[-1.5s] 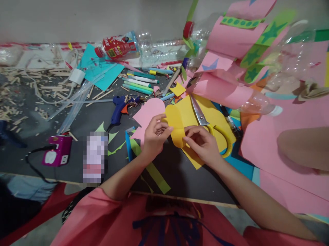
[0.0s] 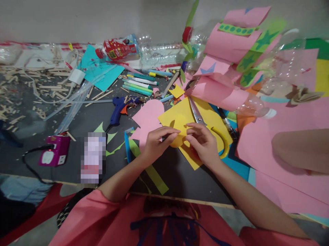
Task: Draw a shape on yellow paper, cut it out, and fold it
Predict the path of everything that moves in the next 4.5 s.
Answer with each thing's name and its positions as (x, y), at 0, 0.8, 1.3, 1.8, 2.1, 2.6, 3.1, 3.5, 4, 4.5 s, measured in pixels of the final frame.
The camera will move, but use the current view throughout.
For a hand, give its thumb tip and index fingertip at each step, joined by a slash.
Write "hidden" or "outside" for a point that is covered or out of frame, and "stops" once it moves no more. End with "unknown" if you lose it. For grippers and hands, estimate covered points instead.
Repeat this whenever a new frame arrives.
small yellow rounded paper cutout: (179, 133) (183, 145) (180, 142) (183, 145) (181, 145) (182, 144) (181, 136) (181, 137) (157, 128) (146, 122)
large yellow paper sheet: (193, 126) (193, 126) (193, 126) (193, 126) (193, 126) (193, 126) (193, 126) (193, 126) (193, 126) (187, 129)
left hand: (178, 134)/(181, 135) (175, 134)/(181, 135) (178, 136)/(179, 133) (176, 136)/(177, 134) (172, 135)/(177, 136) (177, 137)/(180, 135) (177, 135)/(175, 124) (176, 135)/(176, 133) (152, 122)/(151, 127) (165, 139)/(166, 127)
right hand: (185, 135)/(186, 127) (186, 135)/(185, 135) (187, 135)/(185, 135) (189, 135)/(186, 138) (188, 136)/(185, 138) (185, 136)/(184, 136) (184, 134)/(186, 127) (184, 134)/(185, 133) (186, 135)/(183, 135) (200, 140)/(201, 128)

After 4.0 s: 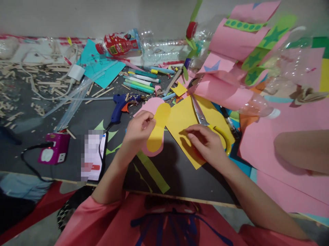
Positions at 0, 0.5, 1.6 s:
small yellow rounded paper cutout: (159, 127) (148, 121) (148, 121)
large yellow paper sheet: (193, 127) (191, 129) (169, 148)
scissors with red and yellow handles: (207, 127) (205, 129) (217, 128)
left hand: (154, 121)/(153, 126) (167, 138)/(168, 126) (152, 150)/(153, 146)
right hand: (189, 134)/(185, 134) (202, 139)/(203, 127) (215, 136)/(211, 124)

